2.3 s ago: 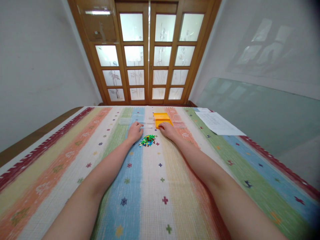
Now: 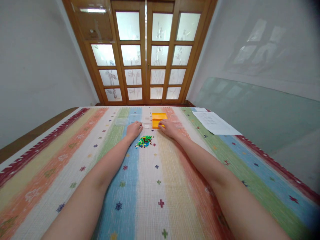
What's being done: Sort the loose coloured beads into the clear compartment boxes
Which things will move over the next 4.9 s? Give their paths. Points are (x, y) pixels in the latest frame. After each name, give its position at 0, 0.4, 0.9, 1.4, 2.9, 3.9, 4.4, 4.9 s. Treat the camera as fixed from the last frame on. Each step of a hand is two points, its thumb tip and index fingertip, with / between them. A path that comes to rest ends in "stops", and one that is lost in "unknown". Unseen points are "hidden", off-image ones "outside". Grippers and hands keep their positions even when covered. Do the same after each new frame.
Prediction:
orange hinged plastic box: (160, 120) (160, 121) (160, 120) (159, 120) (153, 121) stops
clear hinged plastic box: (121, 121) (121, 121) (121, 121) (121, 121) (121, 121) (117, 122) (114, 123) (113, 121)
clear hinged plastic box: (144, 121) (144, 121) (144, 121) (143, 120) (137, 120) stops
left hand: (142, 127)/(142, 127) (142, 127)/(142, 126) (142, 126)/(142, 127) (140, 126)/(141, 127) (136, 126)/(137, 126) (117, 127)/(116, 121) (115, 128)/(112, 123) (112, 124)/(110, 119)
right hand: (160, 126)/(159, 126) (171, 129)/(170, 128) (170, 128)/(170, 129) (169, 128)/(168, 129) (163, 128)/(162, 128) (165, 127)/(165, 128) (164, 127)/(165, 127) (164, 122)/(162, 123)

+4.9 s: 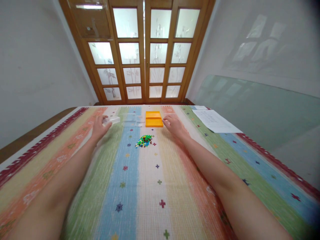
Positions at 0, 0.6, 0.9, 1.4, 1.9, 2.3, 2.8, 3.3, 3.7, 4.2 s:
clear hinged plastic box: (112, 120) (144, 129) (146, 128) (150, 123) (140, 123) (115, 118) (119, 117) stops
left hand: (111, 123)/(109, 118) (147, 131)/(143, 125) (149, 130)/(144, 124) (148, 132)/(147, 118) (130, 125)/(133, 116) (110, 123)/(109, 119) (117, 124)/(117, 122) (121, 125)/(121, 126) stops
right hand: (164, 121)/(163, 122) (149, 132)/(145, 127) (151, 129)/(146, 127) (158, 119)/(156, 124) (159, 118)/(155, 121) (164, 119)/(162, 123) (163, 121)/(162, 126) (162, 123)/(162, 128) (163, 123)/(163, 128) (161, 125)/(162, 130)

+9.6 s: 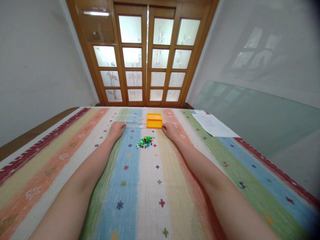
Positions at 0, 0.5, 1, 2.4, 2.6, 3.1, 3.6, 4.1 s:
pile of coloured beads: (145, 142) (145, 142) (145, 142) (145, 142) (145, 142) (148, 142) (149, 135) (149, 135)
left hand: (124, 127)/(126, 127) (124, 127)/(126, 126) (123, 126)/(126, 124) (123, 125)/(123, 124) (133, 128)/(134, 126) (154, 145)/(154, 137) (154, 138)/(155, 136) (147, 140)/(148, 133)
right hand: (163, 127)/(162, 128) (163, 128)/(162, 129) (165, 129)/(163, 126) (164, 129)/(164, 129) (165, 127)/(165, 126) (159, 128)/(158, 129) (158, 129)/(159, 133) (154, 134)/(154, 133)

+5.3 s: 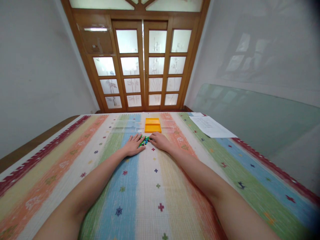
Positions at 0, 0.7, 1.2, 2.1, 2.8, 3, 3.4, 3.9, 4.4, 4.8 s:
left hand: (145, 147)/(146, 138) (139, 140)/(141, 139) (136, 142)/(139, 140) (136, 139)/(141, 135) (140, 138)/(139, 136) (140, 137)/(139, 135) (140, 137)/(139, 135) (139, 137)/(138, 136) (135, 138)/(137, 138) (137, 137)/(136, 138)

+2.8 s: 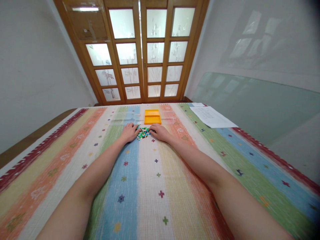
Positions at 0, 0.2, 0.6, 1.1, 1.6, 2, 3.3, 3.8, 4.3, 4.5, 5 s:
left hand: (140, 130)/(138, 128) (140, 129)/(138, 127) (140, 129)/(138, 127) (139, 128)/(138, 128) (134, 130)/(136, 130) (136, 129)/(136, 130) (119, 124)/(122, 119) unknown

